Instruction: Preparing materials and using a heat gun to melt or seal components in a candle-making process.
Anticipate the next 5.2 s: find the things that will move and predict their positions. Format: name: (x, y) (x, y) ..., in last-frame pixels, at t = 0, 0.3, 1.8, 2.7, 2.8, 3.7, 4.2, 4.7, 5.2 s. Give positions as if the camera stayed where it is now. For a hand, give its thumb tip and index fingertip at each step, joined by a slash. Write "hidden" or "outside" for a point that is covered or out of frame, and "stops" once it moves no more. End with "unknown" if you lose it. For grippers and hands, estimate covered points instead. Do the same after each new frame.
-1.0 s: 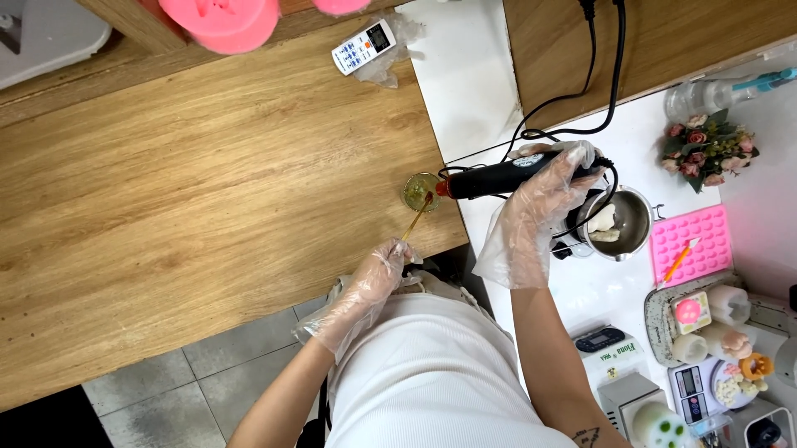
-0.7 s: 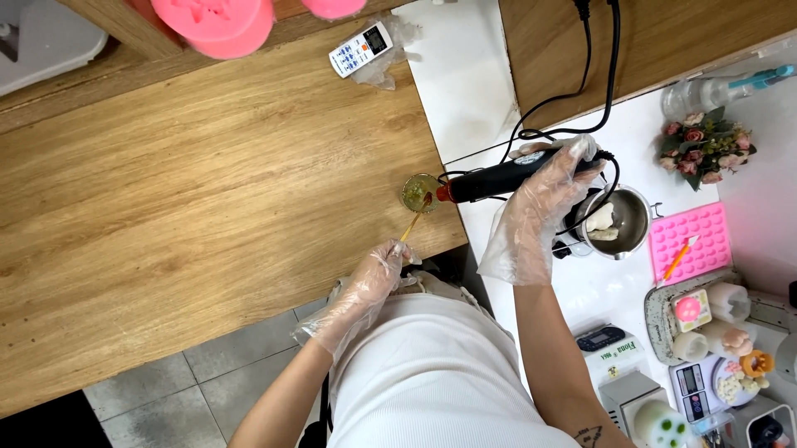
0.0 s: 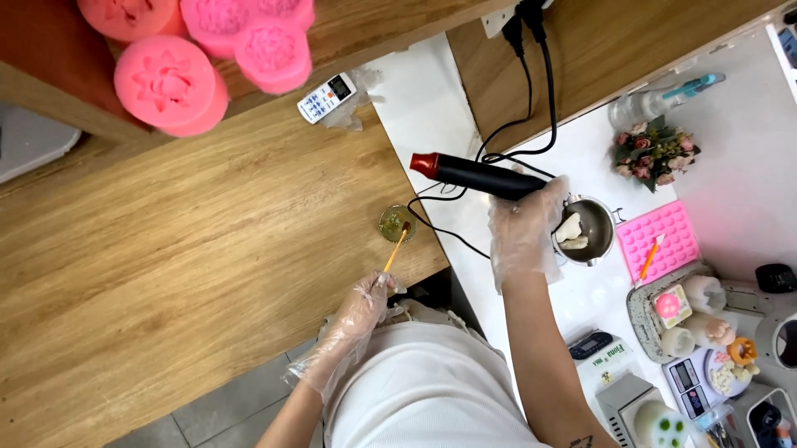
black heat gun with red nozzle: (483, 178) (448, 145) (419, 149) (439, 136) stops
long gold stirring spoon: (395, 251) (394, 251) (381, 241) (415, 246) (427, 248) (519, 254) (607, 249) (587, 259) (587, 259)
small glass cup of green wax: (396, 224) (396, 224) (396, 224) (396, 224) (396, 224) (396, 224) (391, 235) (378, 224) (377, 225)
left hand: (387, 279)/(394, 291) (385, 277)/(393, 292) (381, 272)/(391, 283) (415, 280)/(426, 291) (426, 284)/(431, 296) (476, 295)/(467, 288) (416, 261)/(394, 211) (416, 241)/(385, 203) (407, 242)/(384, 205)
right hand: (561, 175)/(545, 172) (500, 170)/(474, 166) (437, 164)/(447, 152) (429, 276)/(418, 266) (437, 289)/(432, 272) (516, 268)/(522, 261) (613, 255)/(611, 253) (606, 292)/(612, 295) (597, 314)/(614, 314)

